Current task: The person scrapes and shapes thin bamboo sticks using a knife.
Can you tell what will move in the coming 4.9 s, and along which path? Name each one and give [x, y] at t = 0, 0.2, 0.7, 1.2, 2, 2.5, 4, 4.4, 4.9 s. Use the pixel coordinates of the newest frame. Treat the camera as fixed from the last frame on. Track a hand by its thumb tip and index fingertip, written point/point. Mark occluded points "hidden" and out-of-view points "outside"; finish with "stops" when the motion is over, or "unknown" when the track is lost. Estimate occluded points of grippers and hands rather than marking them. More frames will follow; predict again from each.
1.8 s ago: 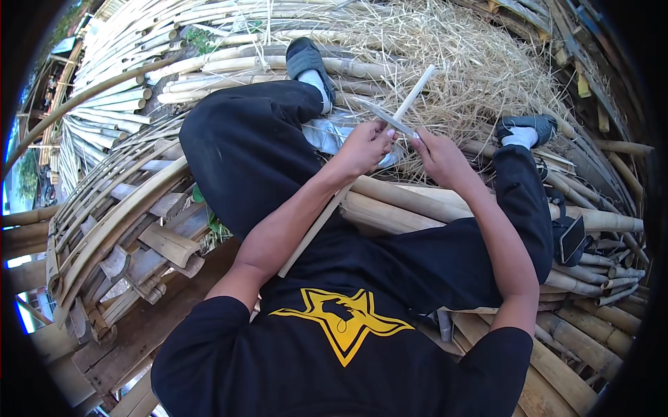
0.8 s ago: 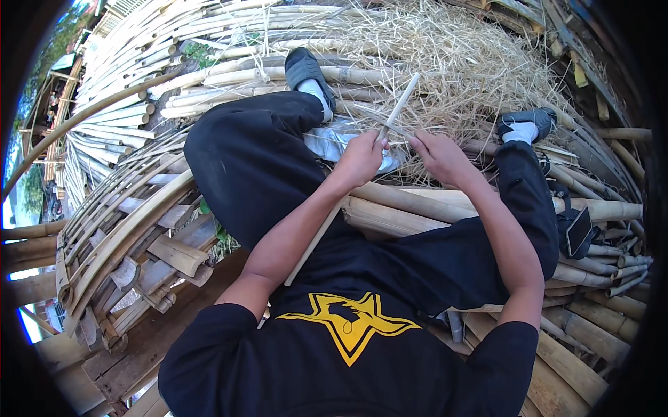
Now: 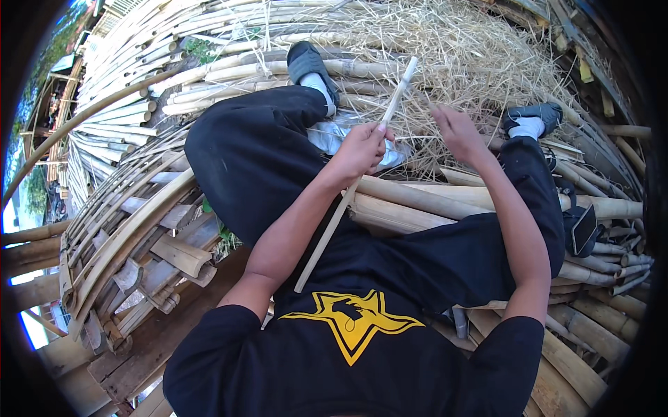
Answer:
thin bamboo stick: [360, 174] [364, 172] [361, 176] [328, 97] [370, 58] [381, 108] [398, 110] [397, 112] [404, 126]
knife with dark handle: [428, 104] [408, 127] [498, 103] [409, 126] [480, 78] [517, 57] [405, 121] [403, 127] [513, 100]
left hand: [386, 126]/[392, 140] [392, 126]/[394, 142] [384, 123]/[387, 137] [298, 54]/[312, 55] [328, 56]/[315, 33] [365, 127]/[350, 137] [393, 125]/[398, 135] [394, 129]/[398, 136] [393, 150]/[395, 159]
right hand: [434, 111]/[441, 122] [419, 136]/[428, 143] [500, 106]/[500, 119] [407, 137]/[404, 154] [486, 103]/[496, 104] [515, 78]/[521, 89] [417, 132]/[427, 142] [416, 136]/[428, 143] [509, 100]/[509, 108]

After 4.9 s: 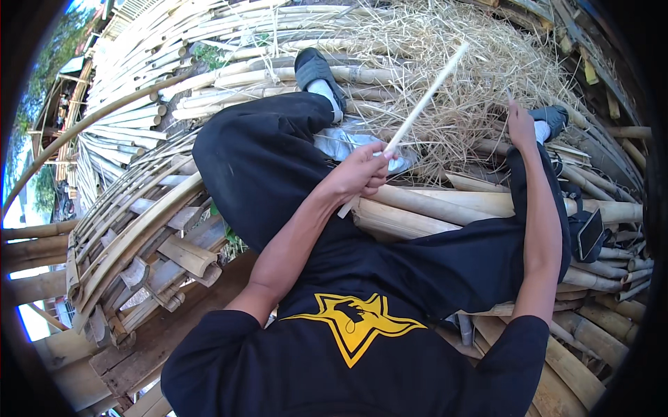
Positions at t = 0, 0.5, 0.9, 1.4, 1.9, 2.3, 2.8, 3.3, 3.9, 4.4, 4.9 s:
thin bamboo stick: [403, 129] [393, 113] [397, 130] [388, 115] [395, 127] [399, 128] [390, 110] [398, 118] [388, 117] [391, 139] [382, 157]
knife with dark handle: [512, 100] [398, 136] [446, 107] [400, 123] [403, 135] [454, 107] [411, 115] [406, 127] [425, 106] [439, 108] [431, 123]
left hand: [392, 154]/[395, 162] [386, 138]/[388, 145] [392, 150]/[391, 159] [381, 140]/[382, 149] [387, 145]/[383, 150] [385, 152]/[383, 154] [381, 132]/[386, 142] [389, 136]/[391, 147] [380, 139]/[382, 151] [385, 158]/[382, 172] [372, 181]/[373, 191]
right hand: [509, 100]/[509, 108] [409, 143]/[419, 152] [451, 116]/[459, 126] [414, 132]/[424, 142] [413, 139]/[427, 147] [459, 112]/[469, 123] [421, 122]/[432, 137] [417, 134]/[429, 140] [433, 111]/[443, 126] [443, 115]/[453, 126] [434, 127]/[448, 138]

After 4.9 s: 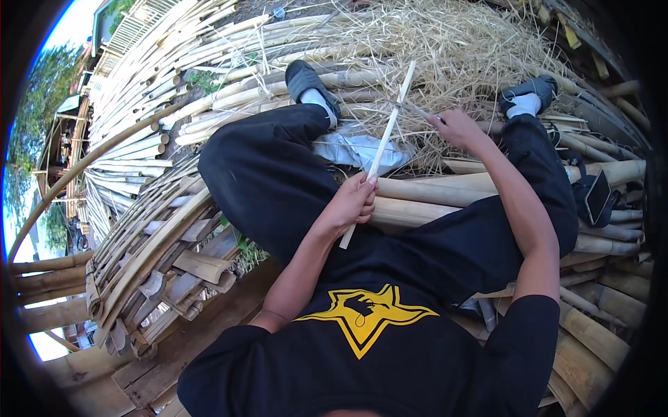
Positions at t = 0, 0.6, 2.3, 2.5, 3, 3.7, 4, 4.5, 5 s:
thin bamboo stick: [380, 153] [358, 142] [329, 80] [332, 74] [329, 72] [313, 85] [306, 82] [316, 83] [314, 88]
knife with dark handle: [425, 115] [405, 121] [371, 86] [375, 111] [366, 104] [365, 119] [363, 114] [368, 102] [373, 101]
left hand: [373, 177]/[376, 187] [351, 129]/[375, 115] [327, 69]/[328, 82] [335, 70]/[336, 84] [328, 64]/[330, 80] [272, 46]/[309, 70] [256, 57]/[290, 78] [277, 58]/[299, 81] [270, 62]/[297, 88]
right hand: [427, 118]/[444, 126] [402, 126]/[419, 139] [365, 101]/[374, 114] [371, 120]/[380, 131] [366, 118]/[373, 115] [365, 130]/[373, 137] [365, 126]/[373, 132] [369, 116]/[365, 128] [377, 113]/[382, 123]

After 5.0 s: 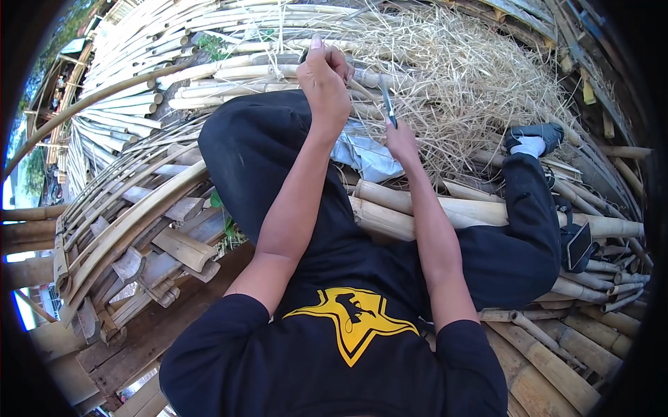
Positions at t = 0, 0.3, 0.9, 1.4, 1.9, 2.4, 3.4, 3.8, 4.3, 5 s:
knife with dark handle: [388, 106] [380, 96] [397, 95] [397, 82] [379, 96] [399, 92] [411, 66] [420, 67] [395, 126] [398, 79]
left hand: [313, 41]/[332, 77] [313, 39]/[337, 77] [300, 44]/[325, 78] [304, 41]/[330, 77] [309, 40]/[332, 75] [301, 35]/[333, 60] unknown
right hand: [390, 120]/[391, 130] [387, 110]/[386, 113] [393, 109]/[398, 117] [387, 102]/[392, 108] [383, 113]/[385, 115] [395, 105]/[394, 115] [408, 85]/[401, 94] [415, 88]/[408, 97] [389, 137]/[397, 141] [393, 100]/[395, 106]

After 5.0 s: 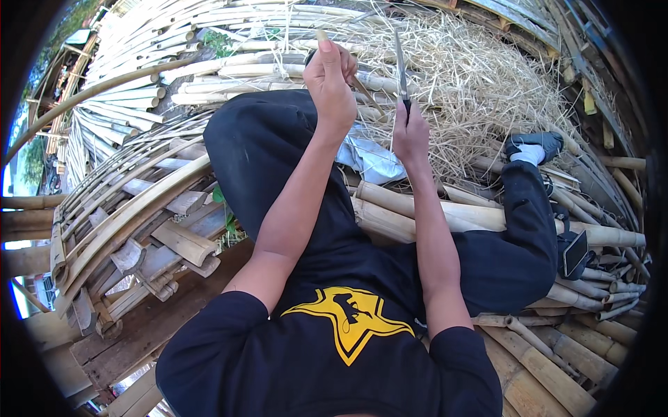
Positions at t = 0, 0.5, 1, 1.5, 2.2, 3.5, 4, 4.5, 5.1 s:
thin bamboo stick: [353, 79] [358, 85] [357, 82] [348, 83] [353, 88] [269, 26] [309, 106] [377, 135] [420, 118]
knife with dark handle: [403, 83] [405, 85] [388, 96] [394, 112] [389, 115] [426, 138] [429, 96] [480, 103] [464, 74]
left hand: [322, 42]/[341, 67] [328, 50]/[348, 73] [325, 44]/[348, 68] [315, 50]/[340, 75] [335, 49]/[347, 82] [18, 192]/[63, 213] [186, 92]/[250, 133] [381, 114]/[387, 118] [428, 118]/[422, 134]
right hand: [398, 103]/[399, 109] [402, 103]/[400, 111] [387, 113]/[390, 115] [394, 124]/[399, 134] [386, 124]/[391, 139] [418, 145]/[419, 149] [413, 93]/[392, 98] [466, 95]/[448, 94] [471, 91]/[482, 110]

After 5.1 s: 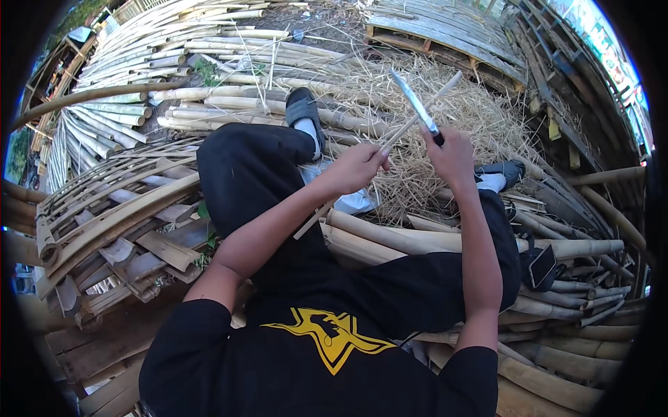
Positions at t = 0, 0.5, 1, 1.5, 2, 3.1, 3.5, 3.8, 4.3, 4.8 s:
thin bamboo stick: [382, 152] [377, 166] [372, 176] [373, 189] [331, 219] [348, 179] [348, 189] [331, 206] [339, 175] [346, 191]
knife with dark handle: [422, 113] [395, 158] [392, 170] [432, 167] [464, 160] [363, 180] [365, 182] [440, 168] [365, 171] [361, 183]
left hand: [389, 152]/[383, 166] [370, 176]/[369, 173] [367, 186]/[368, 181] [362, 199]/[363, 195] [333, 222]/[327, 226] [356, 180]/[341, 192] [359, 186]/[342, 199] [335, 210]/[325, 226] [347, 175]/[334, 188] [355, 188]/[340, 199]
right hand: [427, 127]/[438, 143] [404, 170]/[416, 179] [403, 183]/[412, 185] [440, 179]/[448, 180] [458, 162]/[461, 170] [380, 196]/[384, 194] [382, 189]/[384, 189] [440, 178]/[444, 180] [379, 185]/[385, 184] [380, 191]/[383, 190]

